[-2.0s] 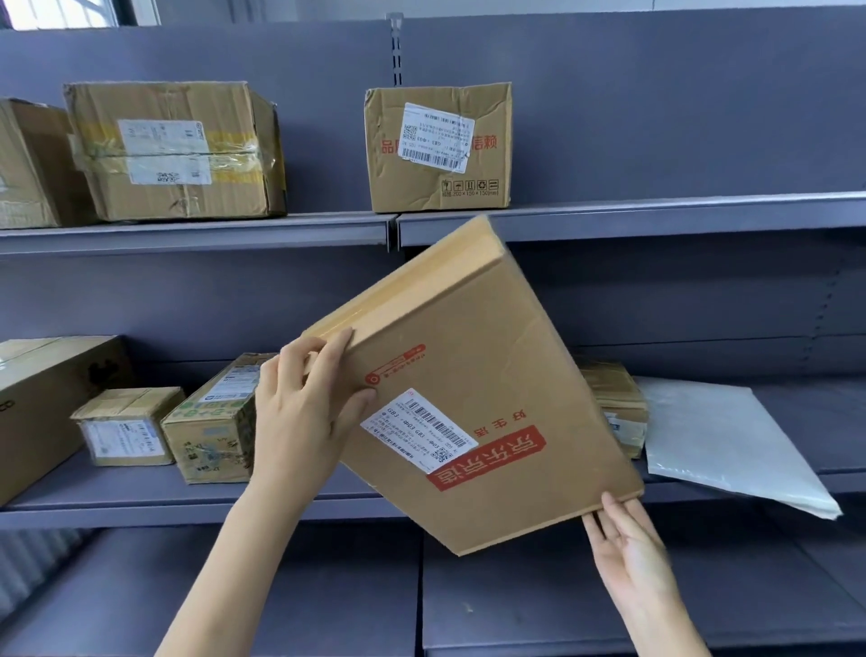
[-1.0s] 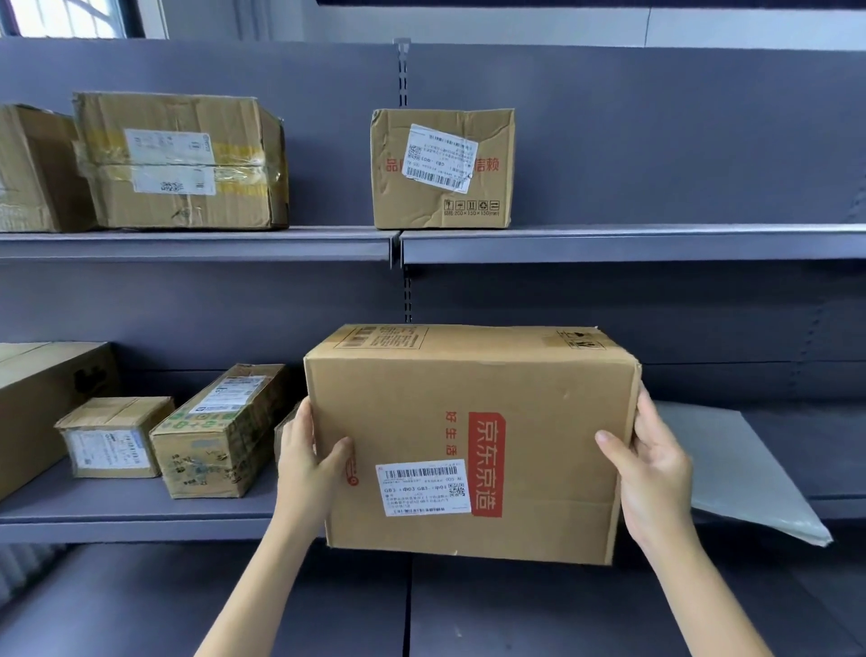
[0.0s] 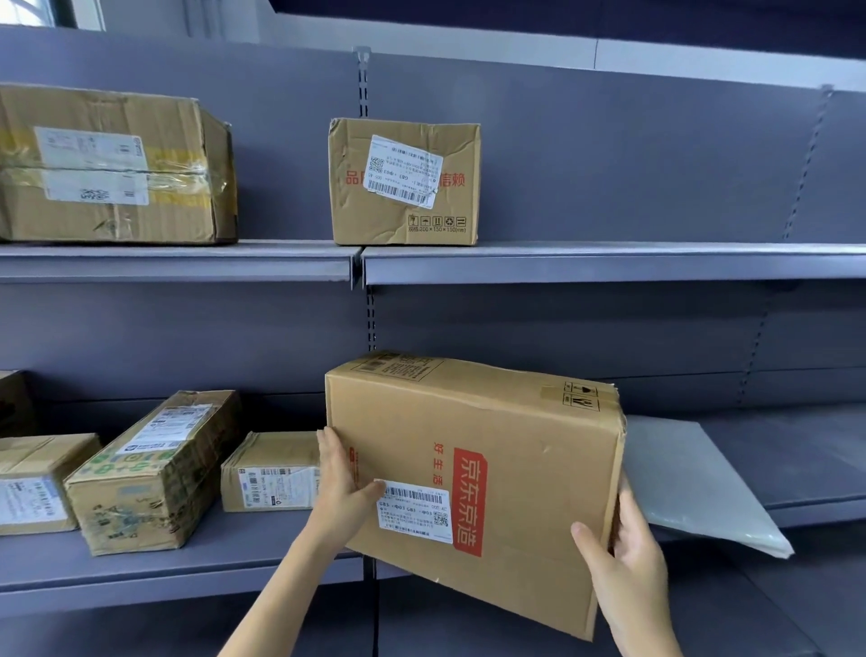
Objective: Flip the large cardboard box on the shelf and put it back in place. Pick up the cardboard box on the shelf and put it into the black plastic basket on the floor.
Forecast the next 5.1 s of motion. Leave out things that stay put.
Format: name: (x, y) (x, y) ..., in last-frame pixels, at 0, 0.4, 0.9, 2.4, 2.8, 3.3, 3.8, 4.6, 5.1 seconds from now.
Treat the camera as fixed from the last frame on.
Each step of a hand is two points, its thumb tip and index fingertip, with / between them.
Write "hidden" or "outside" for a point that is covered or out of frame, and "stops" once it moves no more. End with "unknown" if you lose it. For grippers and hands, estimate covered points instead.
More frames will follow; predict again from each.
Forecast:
large cardboard box with red logo: (476, 485) (474, 485) (469, 492) (436, 513) (433, 489) (428, 470) (433, 467) (423, 469) (423, 469)
small cardboard box with handwriting: (571, 452) (571, 452) (571, 452) (571, 452) (571, 452) (571, 452) (571, 452) (614, 424) (687, 394)
left hand: (382, 481)/(329, 418) (395, 540)/(344, 479) (471, 510)/(419, 435) (372, 552)/(330, 514) (403, 550)/(368, 474) (404, 506)/(373, 466) (458, 508)/(439, 469) (568, 447)/(521, 410) (593, 381)/(573, 361)
right hand: (567, 523)/(605, 458) (562, 504)/(589, 425) (534, 540)/(587, 449) (517, 534)/(533, 521) (484, 534)/(517, 466) (482, 507)/(508, 446) (542, 531)/(581, 491) (611, 460)/(608, 442) (649, 400)/(641, 378)

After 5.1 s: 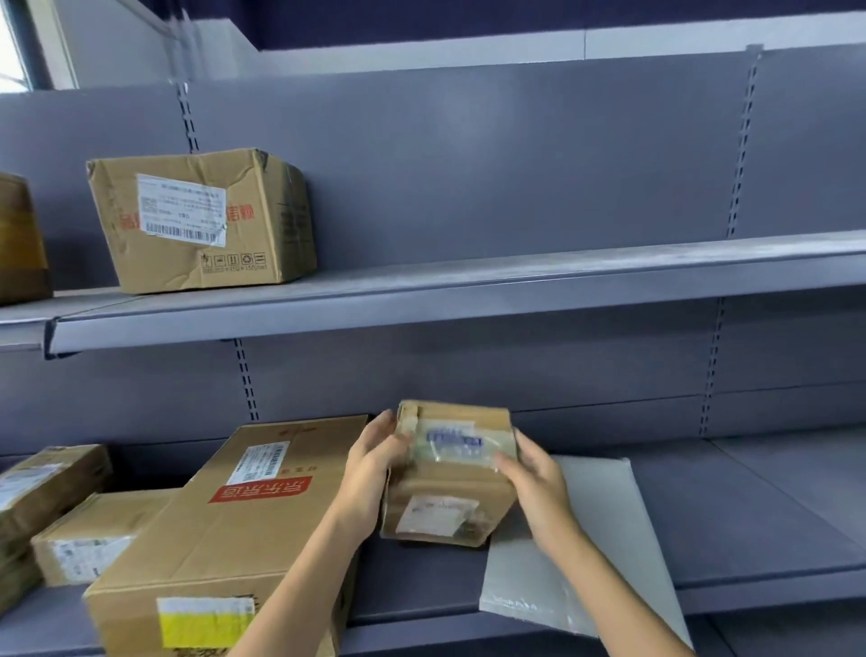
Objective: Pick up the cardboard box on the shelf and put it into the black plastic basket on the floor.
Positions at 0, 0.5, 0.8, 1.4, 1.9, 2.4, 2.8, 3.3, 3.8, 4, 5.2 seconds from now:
small cardboard box with handwriting: (451, 471) (467, 513) (451, 512) (446, 508) (428, 476) (426, 538) outside outside outside outside outside
left hand: (413, 437)/(404, 411) (458, 492)/(442, 449) (440, 491)/(384, 424) (439, 478)/(423, 435) (384, 423)/(380, 421) (345, 534)/(337, 508) outside outside outside outside outside
right hand: (491, 457)/(484, 430) (499, 443)/(494, 440) (465, 539)/(479, 508) (470, 543)/(484, 526) (459, 526)/(473, 514) (492, 541)/(503, 509) outside outside outside outside outside

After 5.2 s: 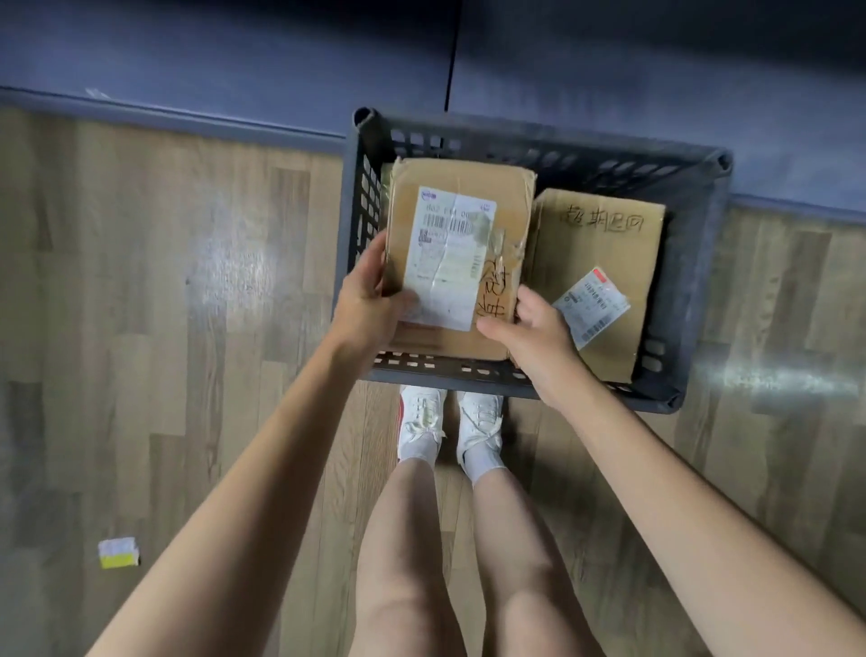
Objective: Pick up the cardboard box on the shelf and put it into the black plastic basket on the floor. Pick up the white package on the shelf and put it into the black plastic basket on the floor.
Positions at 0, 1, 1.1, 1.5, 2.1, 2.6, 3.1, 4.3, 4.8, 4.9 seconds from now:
left hand: (407, 305)/(407, 233) (400, 206)/(392, 138) (407, 161)/(396, 66) unknown
right hand: (473, 321)/(478, 291) (507, 224)/(549, 153) (532, 186)/(587, 77) unknown

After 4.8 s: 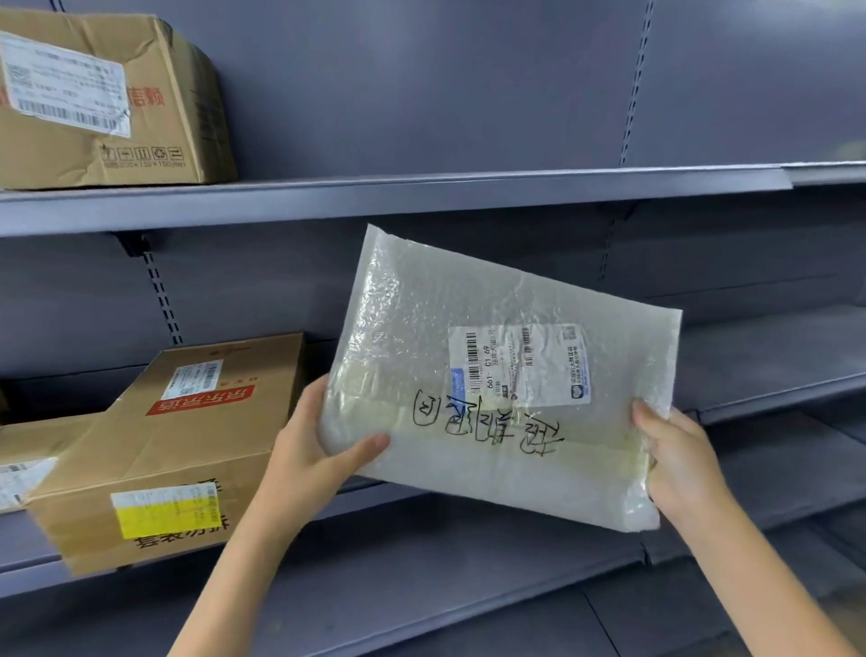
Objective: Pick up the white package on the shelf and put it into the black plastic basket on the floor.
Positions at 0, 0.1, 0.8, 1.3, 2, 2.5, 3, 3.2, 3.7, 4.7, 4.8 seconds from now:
white padded mailer: (498, 379) (498, 381) (431, 413) (479, 450) (393, 652) outside outside outside outside outside outside
left hand: (388, 444)/(355, 372) (384, 441)/(363, 381) (313, 427)/(305, 372) (332, 540)/(253, 455) outside outside outside outside outside outside outside
right hand: (627, 399)/(615, 392) (626, 403)/(612, 396) (506, 445)/(501, 381) (538, 475)/(531, 456) outside outside outside outside outside outside outside

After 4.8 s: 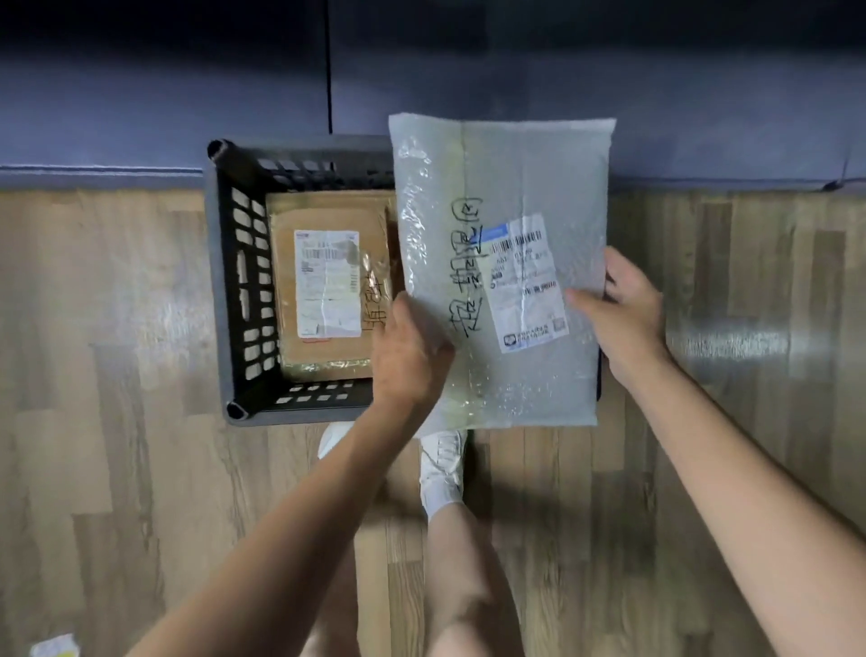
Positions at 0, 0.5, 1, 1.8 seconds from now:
white padded mailer: (501, 271) (491, 250) (490, 250) (488, 243)
left hand: (452, 346)/(412, 299) (445, 321)/(402, 273) (441, 305)/(404, 250) (468, 316)/(465, 259)
right hand: (567, 301)/(576, 255) (528, 278)/(568, 237) (541, 273)/(577, 227) (501, 318)/(526, 238)

